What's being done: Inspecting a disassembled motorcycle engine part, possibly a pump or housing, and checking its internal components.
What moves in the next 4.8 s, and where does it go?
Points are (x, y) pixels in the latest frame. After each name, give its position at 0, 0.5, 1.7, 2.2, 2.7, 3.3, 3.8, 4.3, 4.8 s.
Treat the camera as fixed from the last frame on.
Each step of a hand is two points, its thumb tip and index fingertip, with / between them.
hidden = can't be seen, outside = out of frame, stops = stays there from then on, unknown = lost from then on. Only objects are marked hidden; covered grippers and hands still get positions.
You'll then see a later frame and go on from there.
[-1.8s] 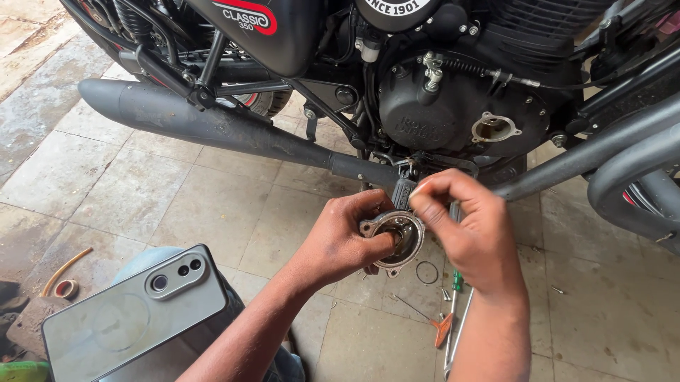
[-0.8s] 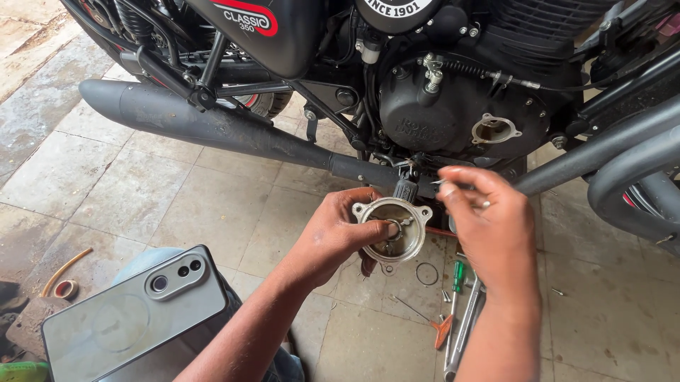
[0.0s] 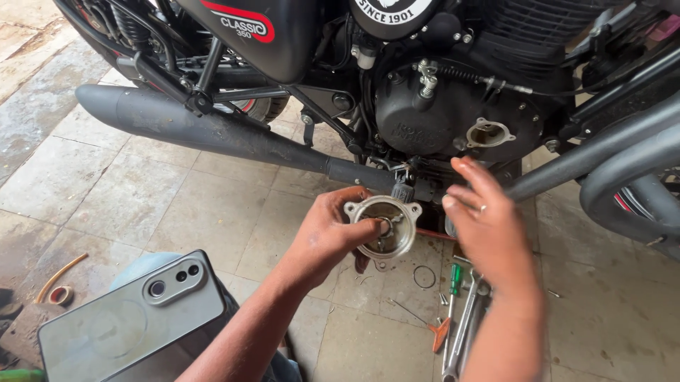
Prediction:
round metal oil filter cover: (382, 228) (387, 231) (391, 236) (391, 239) (391, 239) (392, 241) (397, 241) (392, 237) (388, 233)
left hand: (384, 224)/(385, 218) (387, 226)/(387, 222) (387, 233)/(388, 224) (387, 240)/(389, 230) (387, 237)/(386, 230) (388, 244)/(392, 229) (390, 240)/(389, 229) (389, 235)/(390, 228) (389, 231)/(389, 227)
right hand: (453, 198)/(463, 161) (441, 205)/(430, 188) (431, 222)/(417, 209) (423, 228)/(415, 216) (428, 230)/(417, 213) (420, 230)/(416, 218) (438, 188)/(427, 191) (429, 197)/(420, 182) (421, 218)/(411, 206)

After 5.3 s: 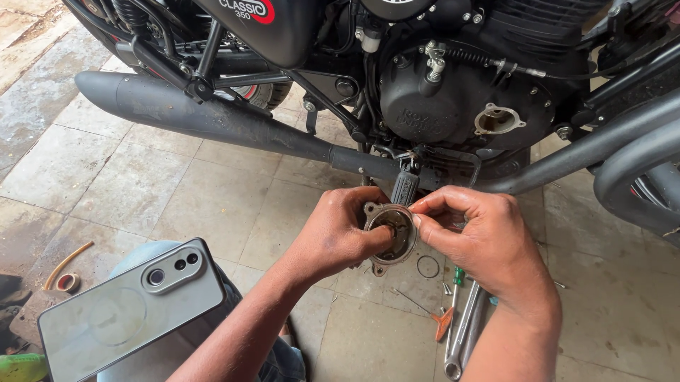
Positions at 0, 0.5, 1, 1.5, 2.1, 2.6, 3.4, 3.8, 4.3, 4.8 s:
round metal oil filter cover: (390, 233) (388, 231) (385, 235) (388, 232) (387, 222) (381, 214) (376, 207) stops
left hand: (387, 233)/(385, 228) (386, 230)/(390, 219) (383, 236)/(385, 218) (384, 233)/(393, 222) (383, 222)/(389, 217) (380, 212)/(382, 208) (372, 207)/(374, 189) (368, 204)/(370, 185) (373, 209)/(374, 189) (370, 204)/(374, 187)
right hand: (418, 219)/(415, 208) (412, 213)/(415, 204) (406, 214)/(412, 207) (447, 190)/(435, 188) (423, 185)/(422, 166) (440, 188)/(426, 183) (376, 265)/(392, 267) (368, 261)/(391, 272) (371, 258)/(391, 264) (421, 215)/(423, 206)

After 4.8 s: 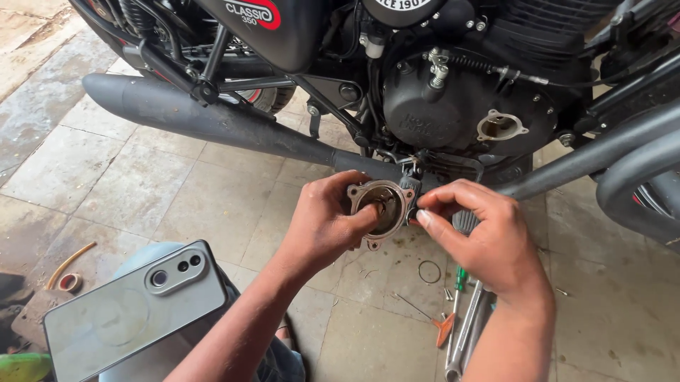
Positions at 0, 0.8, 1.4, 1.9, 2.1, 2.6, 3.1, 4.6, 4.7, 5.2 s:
round metal oil filter cover: (380, 210) (372, 213) (382, 239) (390, 230) (392, 231) (396, 220) (403, 223) (432, 197) (433, 199) (428, 219)
left hand: (372, 207)/(376, 190) (365, 211)/(373, 202) (376, 237)/(384, 232) (389, 229)/(391, 222) (391, 231)/(395, 216) (394, 222)/(394, 200) (397, 225)/(389, 210) (411, 214)/(416, 203) (391, 196)/(406, 196) (360, 184)/(368, 185)
right hand: (423, 218)/(425, 209) (407, 216)/(412, 199) (416, 261)/(417, 251) (440, 233)/(439, 213) (436, 235)/(430, 211) (432, 231)/(431, 199) (446, 240)/(451, 204) (479, 208)/(472, 189) (479, 211)/(470, 190) (474, 224)/(470, 199)

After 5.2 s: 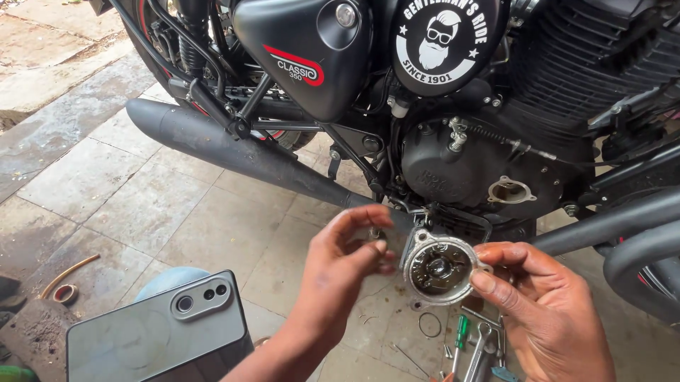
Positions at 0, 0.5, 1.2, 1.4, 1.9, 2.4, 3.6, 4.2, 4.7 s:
round metal oil filter cover: (441, 270) (442, 272) (525, 324) (512, 321) (481, 313) (441, 271) (431, 270) (430, 273) (448, 247)
left hand: (386, 232)/(390, 232) (405, 247)/(422, 237) (464, 326)/(460, 274) (478, 333)/(474, 292) (458, 306)/(466, 268) (424, 279)/(429, 251) (424, 275)/(428, 247) (417, 266)/(421, 245) (395, 239)/(422, 233)
right hand: (483, 279)/(481, 256) (483, 279)/(482, 257) (538, 313)/(544, 290) (559, 322)/(561, 295) (532, 345)/(542, 319) (472, 357)/(463, 358) (601, 259)/(585, 335) (536, 264)/(504, 295) (476, 255)/(467, 244)

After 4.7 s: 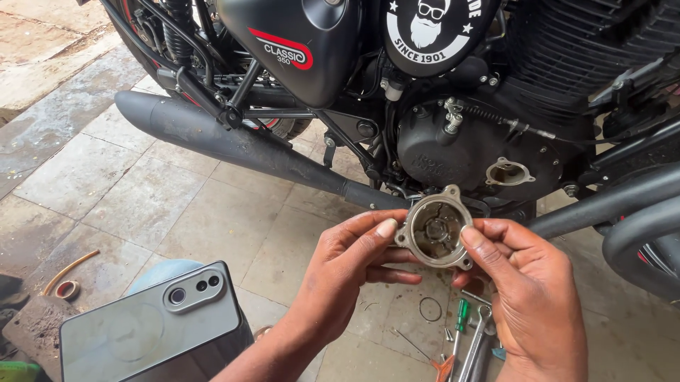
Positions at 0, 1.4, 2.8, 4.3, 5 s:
round metal oil filter cover: (439, 230) (406, 247) (364, 305) hidden (386, 322)
left hand: (383, 224)/(412, 217) (374, 213)/(389, 216) (378, 214)/(385, 198) (335, 208)/(353, 205) (417, 250)/(406, 221)
right hand: (469, 238)/(460, 226) (437, 254)/(433, 243) (370, 297)/(376, 299) (342, 281)/(346, 285) (456, 235)/(463, 229)

